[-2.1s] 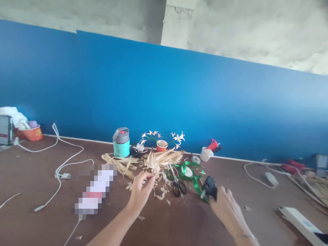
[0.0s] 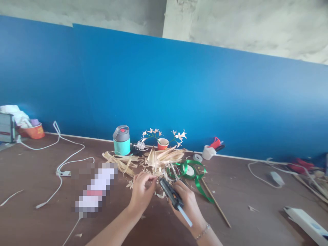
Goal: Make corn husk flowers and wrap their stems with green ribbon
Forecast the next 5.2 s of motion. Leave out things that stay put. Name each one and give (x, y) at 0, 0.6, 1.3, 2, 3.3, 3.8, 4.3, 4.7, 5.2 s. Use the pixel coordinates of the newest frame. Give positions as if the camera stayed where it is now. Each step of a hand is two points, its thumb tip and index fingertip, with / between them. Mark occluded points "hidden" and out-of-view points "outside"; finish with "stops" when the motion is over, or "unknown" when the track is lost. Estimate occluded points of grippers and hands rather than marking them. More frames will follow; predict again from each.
black hot glue gun: (173, 195) (179, 185) (208, 193) (211, 198) stops
small corn husk flower: (156, 178) (160, 176) (142, 161) (148, 164) (155, 175) (155, 175) (156, 175) (154, 173) (152, 170)
left hand: (155, 178)/(156, 183) (155, 180)/(157, 184) (142, 167)/(142, 167) (146, 171)/(147, 170) (152, 177)/(155, 180) (153, 178)/(155, 181) (154, 178)/(155, 181) (151, 174)/(153, 176) (148, 171)/(149, 172)
right hand: (172, 197)/(172, 198) (175, 189)/(176, 187) (212, 203)/(212, 199) (164, 197)/(156, 195) (161, 174)/(161, 177) (162, 173)/(161, 176) (163, 173)/(162, 176) (164, 173)/(163, 171) (159, 176)/(157, 175)

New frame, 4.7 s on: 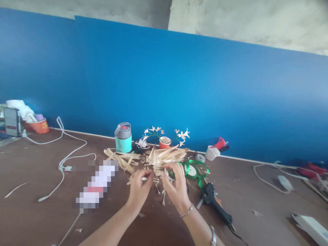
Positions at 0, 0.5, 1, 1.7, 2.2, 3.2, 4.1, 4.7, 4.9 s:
small corn husk flower: (155, 172) (153, 168) (157, 173) stops
left hand: (152, 173)/(154, 175) (148, 170)/(150, 171) (154, 176)/(156, 179) (159, 179)/(159, 182) (158, 176)/(157, 181) (159, 179)/(158, 184) (160, 179)/(158, 185) (160, 179)/(159, 185) (158, 177)/(157, 183)
right hand: (165, 173)/(164, 170) (160, 175)/(158, 174) (165, 171)/(164, 173) (166, 171)/(167, 175) (167, 175)/(165, 173) (166, 176)/(165, 179) (165, 176)/(165, 180) (166, 176)/(165, 180) (168, 175)/(166, 171)

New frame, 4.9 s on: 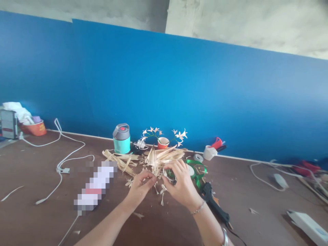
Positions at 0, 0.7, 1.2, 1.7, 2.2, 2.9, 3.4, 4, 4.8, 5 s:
black hot glue gun: (211, 200) (209, 196) (184, 185) (168, 192) (167, 191) (171, 186) (211, 198) (214, 205) stops
small corn husk flower: (157, 174) (156, 168) (155, 168) (155, 171) (155, 171) (157, 172) (143, 161) (140, 159) (149, 166) (150, 166)
left hand: (156, 177)/(156, 184) (156, 175)/(157, 181) (154, 173)/(155, 180) (154, 175)/(155, 180) (154, 175)/(154, 181) (154, 175)/(156, 180) (144, 167)/(145, 169) (140, 165)/(140, 166) (148, 169)/(148, 174) (148, 170)/(148, 175)
right hand: (166, 175)/(164, 171) (218, 210)/(214, 199) (182, 186)/(184, 190) (169, 195)/(169, 198) (169, 195)/(169, 197) (173, 192)/(171, 188) (214, 203)/(214, 203) (148, 181)/(144, 182) (154, 167)/(154, 167) (155, 165)/(154, 167)

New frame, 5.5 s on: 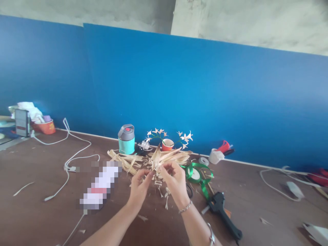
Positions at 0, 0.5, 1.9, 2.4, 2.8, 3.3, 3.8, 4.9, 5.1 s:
right hand: (161, 167)/(162, 169) (165, 166)/(165, 164) (164, 171)/(158, 163) (164, 171)/(158, 163) (164, 170)/(157, 163) (164, 171)/(158, 162) (164, 170)/(159, 163) (164, 170)/(162, 161) (166, 169)/(163, 162)

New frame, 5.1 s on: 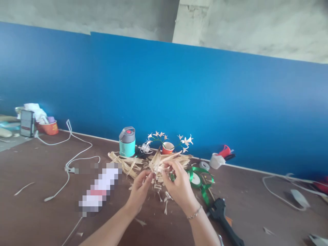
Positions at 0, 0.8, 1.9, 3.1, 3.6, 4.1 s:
left hand: (153, 174)/(154, 179) (157, 179)/(157, 186) (154, 176)/(153, 180) (153, 177)/(153, 181) (155, 179)/(155, 182) (154, 177)/(153, 176)
right hand: (165, 172)/(163, 165) (163, 173)/(160, 173) (166, 177)/(162, 171) (163, 177)/(160, 172) (163, 174)/(161, 175) (167, 170)/(165, 173)

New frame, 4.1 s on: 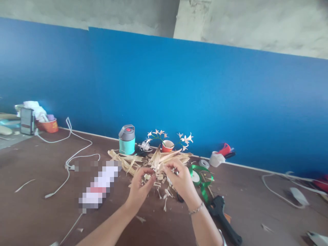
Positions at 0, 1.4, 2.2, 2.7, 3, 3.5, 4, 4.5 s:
black hot glue gun: (222, 216) (222, 216) (224, 204) (171, 192) (172, 197) stops
left hand: (153, 175)/(152, 174) (152, 175)/(152, 177) (153, 176)/(152, 179) (152, 176)/(153, 178) (153, 176)/(155, 180) (155, 177)/(156, 181) stops
right hand: (166, 167)/(165, 170) (163, 172)/(162, 168) (226, 211)/(228, 212) (170, 197)/(167, 194) (170, 200)/(168, 199) stops

